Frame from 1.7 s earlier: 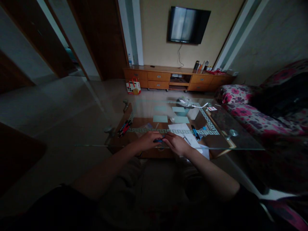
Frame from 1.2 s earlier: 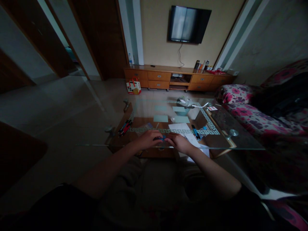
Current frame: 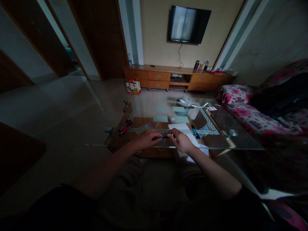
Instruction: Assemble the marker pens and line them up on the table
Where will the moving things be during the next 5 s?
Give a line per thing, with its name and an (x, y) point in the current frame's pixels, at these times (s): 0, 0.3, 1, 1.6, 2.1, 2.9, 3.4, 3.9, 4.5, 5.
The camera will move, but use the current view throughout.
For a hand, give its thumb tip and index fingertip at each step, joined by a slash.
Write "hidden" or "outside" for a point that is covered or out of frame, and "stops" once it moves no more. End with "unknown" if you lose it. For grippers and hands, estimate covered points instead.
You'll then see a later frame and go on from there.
short black pen cap: (166, 137) (166, 136) (175, 133) (186, 133) (185, 137) stops
right hand: (169, 136)/(168, 136) (170, 136)/(170, 138) (175, 129)/(175, 128) (187, 134)/(186, 132) (187, 138)/(186, 135) (188, 139)/(185, 136) (181, 129)/(180, 127) (168, 138)/(168, 142) stops

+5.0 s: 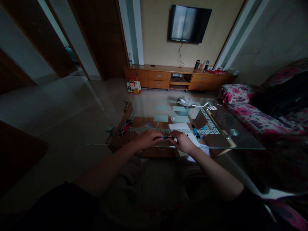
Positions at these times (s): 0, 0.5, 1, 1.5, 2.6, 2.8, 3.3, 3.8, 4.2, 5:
right hand: (169, 140)/(168, 140) (170, 136)/(169, 139) (170, 138)/(170, 136) (171, 137)/(170, 138) (171, 136)/(170, 134) stops

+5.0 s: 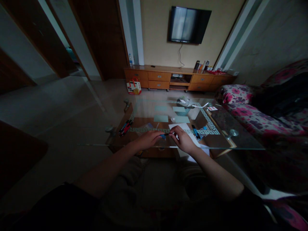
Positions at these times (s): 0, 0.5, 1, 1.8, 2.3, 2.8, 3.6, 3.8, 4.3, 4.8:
black pen grip section: (169, 133) (170, 133) (170, 132) (182, 124) (188, 135) stops
right hand: (172, 135)/(171, 134) (173, 135)/(171, 133) (173, 132)/(172, 130) (187, 123)/(186, 122) (190, 135)/(189, 133) (190, 137)/(189, 135) (190, 138)/(188, 130) (189, 132)/(189, 125) (173, 138)/(169, 129) (172, 139)/(168, 130)

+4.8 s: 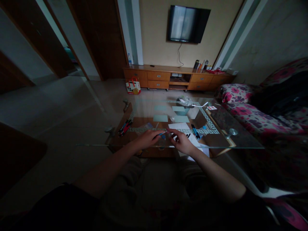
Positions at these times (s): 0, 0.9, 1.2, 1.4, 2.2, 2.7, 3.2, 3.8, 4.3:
right hand: (171, 139)/(167, 130) (171, 138)/(167, 130) (171, 138)/(167, 130) (172, 138)/(167, 130) (179, 131)/(178, 128) (185, 128)/(185, 124) (182, 137)/(181, 134) (182, 138)/(181, 136) (181, 137)/(180, 133)

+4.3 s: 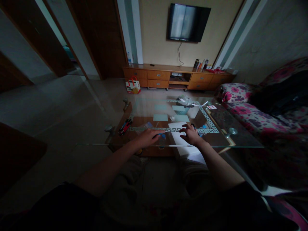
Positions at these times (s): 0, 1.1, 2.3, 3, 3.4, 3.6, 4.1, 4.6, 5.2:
thin pen refill: hidden (165, 128) (169, 126) (181, 128) (183, 127) hidden hidden hidden hidden
right hand: (181, 136)/(180, 132) (166, 139)/(162, 130) (171, 135)/(168, 126) (178, 133)/(178, 125) (182, 132)/(182, 125) (181, 133)/(181, 126) (178, 137)/(176, 130) stops

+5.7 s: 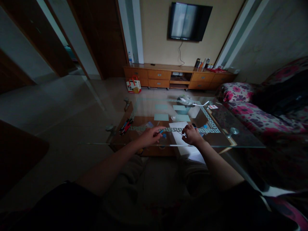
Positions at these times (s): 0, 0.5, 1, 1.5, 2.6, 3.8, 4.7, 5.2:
blue and black pen barrel: (158, 133) (158, 133) (158, 133) (158, 133) (162, 133) (164, 131) (172, 128) (173, 129)
left hand: (161, 135)/(165, 128) (161, 136)/(165, 129) (161, 136)/(165, 128) (162, 136)/(166, 128) (164, 135)/(165, 126) (166, 135)/(166, 127) (174, 132)/(173, 126) (175, 133)/(174, 127)
right hand: (183, 137)/(183, 134) (184, 136)/(184, 136) (180, 137)/(183, 137) (180, 137)/(183, 137) (169, 134)/(169, 133) (173, 134)/(172, 128) (177, 129)/(179, 129) (177, 134)/(176, 134)

